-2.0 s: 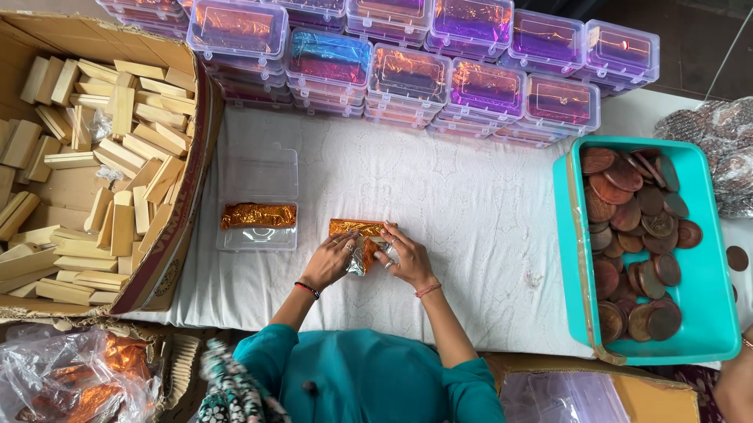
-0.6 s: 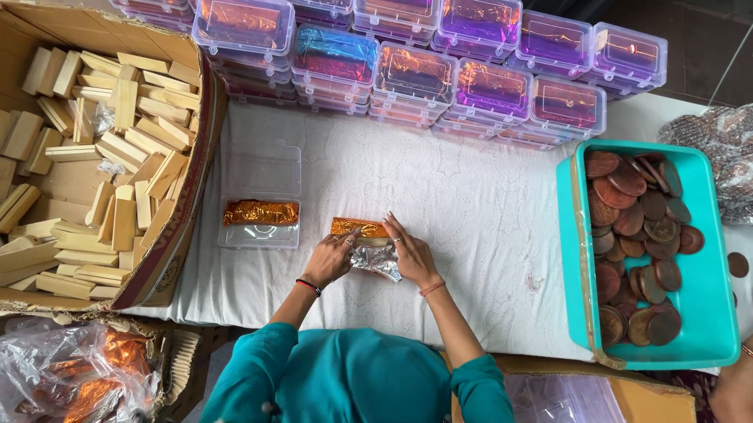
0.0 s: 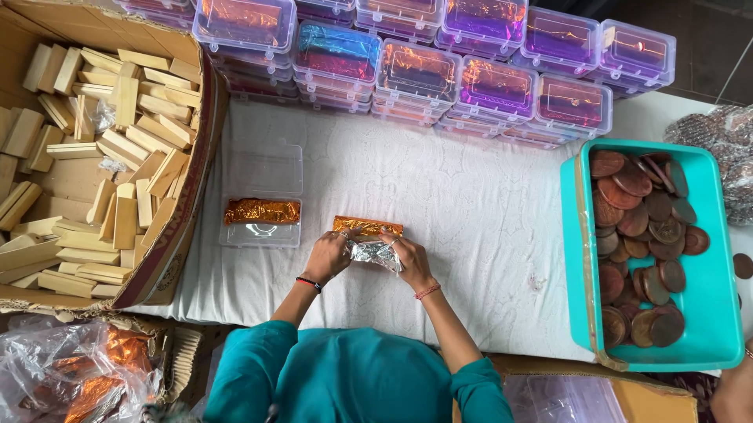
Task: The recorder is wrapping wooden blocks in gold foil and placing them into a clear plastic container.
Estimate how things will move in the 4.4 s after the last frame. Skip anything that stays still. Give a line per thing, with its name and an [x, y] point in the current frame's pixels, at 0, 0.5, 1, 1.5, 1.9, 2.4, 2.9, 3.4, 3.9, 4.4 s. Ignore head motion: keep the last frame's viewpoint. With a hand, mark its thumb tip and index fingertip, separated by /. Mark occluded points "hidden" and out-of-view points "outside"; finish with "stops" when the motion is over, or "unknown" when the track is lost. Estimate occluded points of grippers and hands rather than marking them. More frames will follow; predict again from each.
gold foil-wrapped wooden block: [368, 239] [371, 241] [374, 234] [366, 212] [368, 220] [381, 234] [378, 230] [380, 227] [373, 226] [381, 228]
small white cloth: hidden hidden hidden hidden hidden [389, 253] [389, 261] [402, 261] stops
left hand: [347, 248]/[356, 231] [344, 244]/[347, 235] [346, 228]/[344, 218] [351, 223]/[342, 224] [358, 229]/[347, 220] [361, 238]/[352, 239] [366, 236]/[362, 230] [361, 235]/[365, 236] [353, 232]/[358, 233] [361, 235]/[364, 235]
right hand: [385, 248]/[381, 235] [383, 249]/[383, 234] [388, 237]/[386, 226] [381, 210]/[389, 210] [387, 223]/[391, 218] [389, 237]/[392, 236] [393, 236]/[389, 236] [395, 231]/[393, 237] [398, 242]/[402, 233] [391, 242]/[394, 242]

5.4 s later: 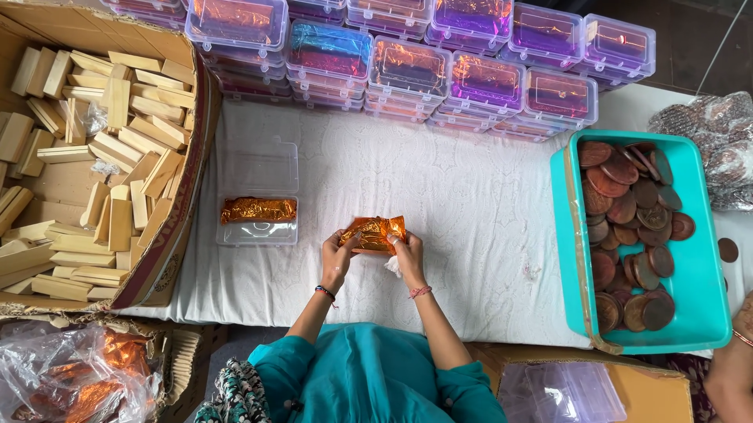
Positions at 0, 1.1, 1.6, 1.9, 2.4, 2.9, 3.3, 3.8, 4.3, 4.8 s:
gold foil-wrapped wooden block: [374, 234] [368, 235] [371, 243] [371, 241] [364, 242] [363, 246] [364, 247] [353, 267] [353, 261] [360, 267]
left hand: [356, 236]/[358, 234] [354, 235]/[355, 231] [358, 239]/[359, 235] [346, 230]/[347, 219] [356, 236]/[358, 236] [355, 242]/[358, 240] [345, 233]/[354, 230] [357, 257]/[361, 267] [350, 244]/[363, 256] [359, 252]/[365, 266]

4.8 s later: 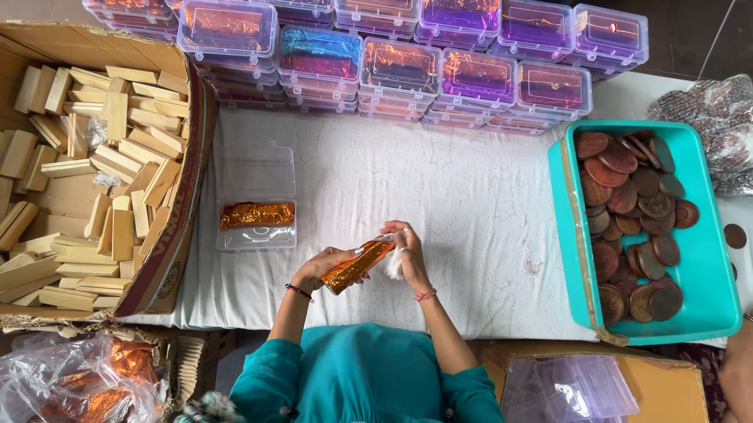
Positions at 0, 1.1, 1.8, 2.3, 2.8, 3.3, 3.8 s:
gold foil-wrapped wooden block: [358, 264] [316, 264] [233, 231] [233, 222] [233, 227] [233, 227] hidden
clear plastic hinged container: [256, 204] [256, 204] [256, 204] [256, 204] [256, 204] [247, 220] [240, 222]
small white cloth: [395, 262] hidden hidden [280, 244] [304, 218] [307, 243] [286, 250]
left hand: [357, 250]/[364, 264] [325, 279]/[315, 259] [207, 264]/[204, 253] [244, 239]/[241, 228] [238, 249]/[221, 231] [220, 261]/[189, 247] [227, 239]/[215, 234]
right hand: [395, 229]/[386, 226] [328, 276]/[318, 254] [266, 239]/[265, 218] [272, 229]/[267, 212] [296, 187]/[307, 176] [289, 225]/[290, 210] [278, 249]/[277, 234]

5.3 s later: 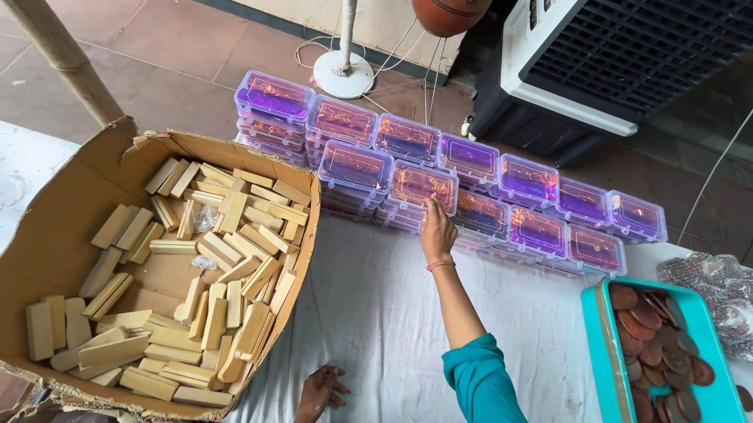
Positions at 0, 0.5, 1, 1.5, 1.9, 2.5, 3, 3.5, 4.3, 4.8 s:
small white cloth: hidden hidden [427, 356] [428, 358] [426, 366] [426, 365] [422, 381] [423, 375] [420, 375] [412, 371]
flat curved wooden piece: hidden hidden hidden hidden hidden hidden [292, 301] [353, 319] stops
left hand: [333, 367]/[341, 373] [336, 381]/[342, 377] [242, 377]/[238, 365] [255, 303]/[230, 304] [245, 299]/[226, 298] [248, 290]/[223, 305] [300, 309]/[284, 299] [355, 339]/[339, 313] [213, 302]/[211, 297] [213, 315]/[182, 276]
right hand: [426, 211]/[430, 197] [396, 340]/[404, 323] [424, 365]/[426, 350] [422, 366]/[428, 347] [422, 374]/[426, 355] [421, 370]/[425, 354] [418, 382]/[422, 369] [418, 376]/[421, 364] [414, 372]/[418, 362] [408, 372]/[412, 361]

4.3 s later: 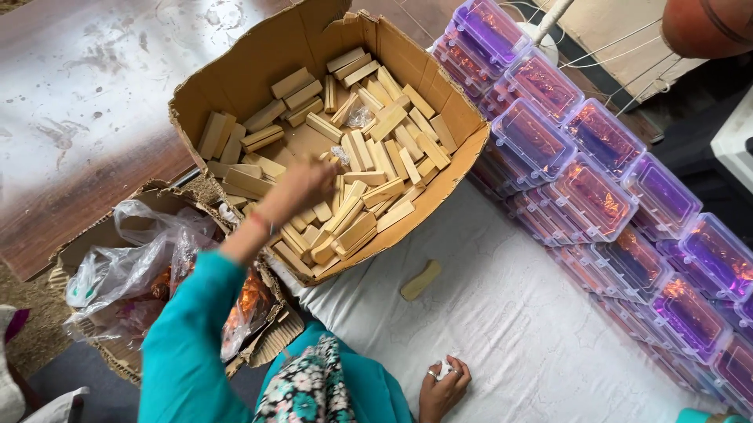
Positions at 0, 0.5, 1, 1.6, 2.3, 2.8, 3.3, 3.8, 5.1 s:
small white cloth: [444, 370] [441, 361] [442, 367] [437, 371] [438, 370] [440, 373] [439, 372] [435, 372] [461, 395]
grooved wooden block: hidden hidden hidden hidden hidden hidden hidden [427, 205] [409, 289]
pale wooden block: hidden hidden hidden hidden hidden hidden hidden [412, 207] [393, 282]
left hand: [334, 183]/[334, 179] [316, 196]/[315, 150] [313, 159]/[313, 154] [325, 182]/[315, 165] [402, 278]/[399, 269] [358, 211]/[340, 203] [388, 186]/[381, 182] [421, 229]/[410, 206] [402, 289]/[388, 276]
right hand: [440, 364]/[450, 358] [436, 359]/[446, 353] [438, 362]/[448, 357] [435, 364]/[444, 358] [436, 364]/[445, 358] [436, 368]/[445, 361] [434, 366]/[444, 360] [432, 368]/[442, 361] [463, 389]/[464, 383]

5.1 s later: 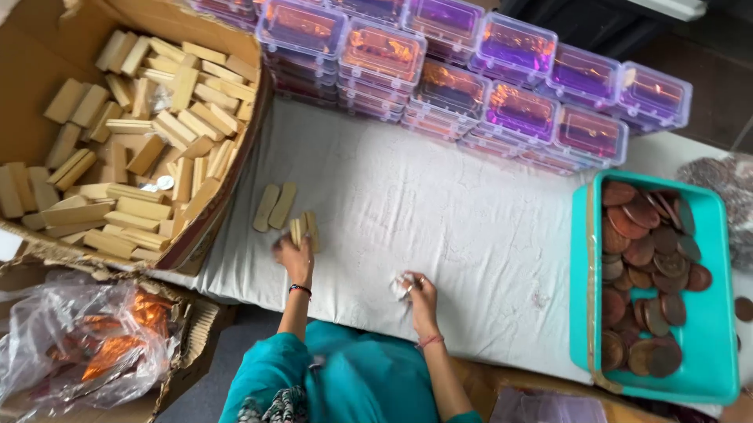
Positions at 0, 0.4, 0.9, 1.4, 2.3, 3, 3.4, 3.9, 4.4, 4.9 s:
small white cloth: [402, 286] [404, 229] [381, 208] [361, 217] [361, 231] [358, 226] [364, 219] [359, 243] [410, 219] [394, 243]
pale wooden block: [296, 233] [375, 211] [374, 217] [368, 200] [361, 196] [378, 192] [369, 190] [350, 201] [383, 207] [392, 209]
left hand: [306, 234]/[290, 231] [380, 205]/[387, 196] [370, 204]/[387, 199] [363, 208]/[375, 194] [354, 187]/[376, 177] [363, 194]/[383, 180] [365, 191]/[381, 179] [340, 188]/[353, 172] [393, 219]/[396, 199] [405, 233]/[400, 203]
right hand: [400, 280]/[401, 275] [424, 226]/[426, 208] [381, 222]/[380, 193] [353, 235]/[353, 204] [369, 235]/[372, 201] [375, 226]/[379, 192] [378, 234]/[371, 209] [370, 241]/[362, 225] [414, 201]/[416, 208] [428, 198]/[416, 208]

